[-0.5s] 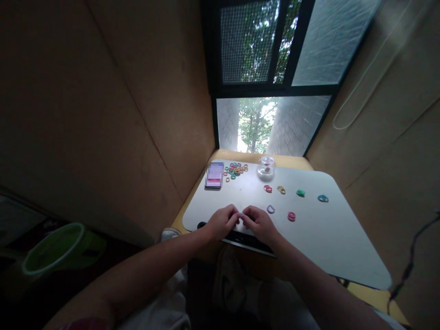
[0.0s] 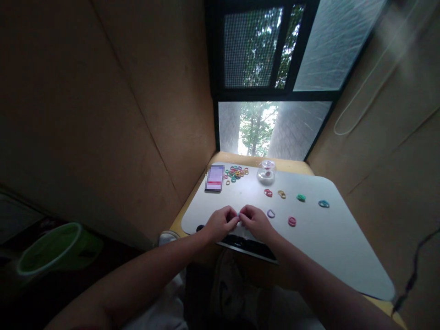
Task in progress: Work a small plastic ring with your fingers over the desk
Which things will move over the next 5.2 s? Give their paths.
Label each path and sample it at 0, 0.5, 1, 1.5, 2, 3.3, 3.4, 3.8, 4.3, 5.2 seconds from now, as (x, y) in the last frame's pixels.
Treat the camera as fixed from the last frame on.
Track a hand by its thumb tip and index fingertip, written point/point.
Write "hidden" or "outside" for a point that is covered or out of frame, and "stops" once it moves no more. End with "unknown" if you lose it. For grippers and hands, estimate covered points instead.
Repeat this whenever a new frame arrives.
small lavender plastic ring: (239, 217) (235, 216) (236, 217) (237, 218) (237, 219) (238, 221) (238, 221) (237, 223) (235, 225) (235, 227)
left hand: (239, 218)/(236, 220) (236, 215)/(232, 217) (237, 218)/(232, 219) (238, 222)/(234, 223) (238, 221)/(233, 222) (236, 225)/(234, 225) (236, 225)/(234, 225) (234, 228)/(233, 228) stops
right hand: (240, 215)/(241, 218) (238, 216)/(237, 217) (239, 216)/(236, 218) (239, 217)/(238, 219) (239, 221)/(239, 222) (240, 222)/(239, 221) (240, 222)/(238, 221) (239, 224)/(237, 224) stops

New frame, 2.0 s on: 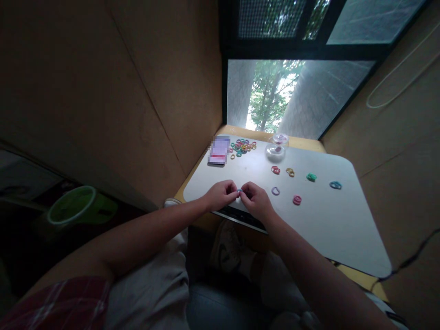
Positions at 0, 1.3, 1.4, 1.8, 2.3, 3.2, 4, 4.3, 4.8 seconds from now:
left hand: (240, 194)/(236, 195) (238, 197)/(236, 198) (238, 198)/(236, 198) (236, 200)/(234, 200) stops

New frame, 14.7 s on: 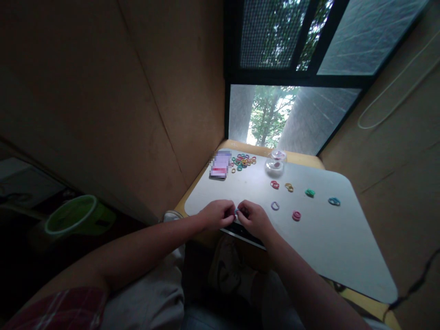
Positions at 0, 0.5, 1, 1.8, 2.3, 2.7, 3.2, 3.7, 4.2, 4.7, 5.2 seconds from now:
small lavender plastic ring: (236, 213) (237, 212) (237, 212) (237, 213) (244, 216) (256, 227) (254, 223) (240, 197) (240, 198) (246, 194) (243, 201)
left hand: (232, 217)/(232, 216) (234, 216)/(232, 216) (234, 215)/(232, 216) (235, 215)/(233, 216) (241, 218)/(239, 218) (254, 230)/(251, 229) (251, 226)/(249, 225) (238, 200)/(235, 200) (238, 201)/(236, 202) (244, 197)/(239, 203) (242, 204)/(238, 209)
right hand: (238, 212)/(239, 215) (238, 212)/(239, 214) (239, 212)/(239, 214) (240, 215)/(240, 217) (246, 217)/(247, 221) (258, 229)/(260, 233) (255, 223)/(257, 227) (240, 201)/(242, 203) (241, 198)/(242, 201) (247, 195)/(248, 198) (244, 201)/(245, 204)

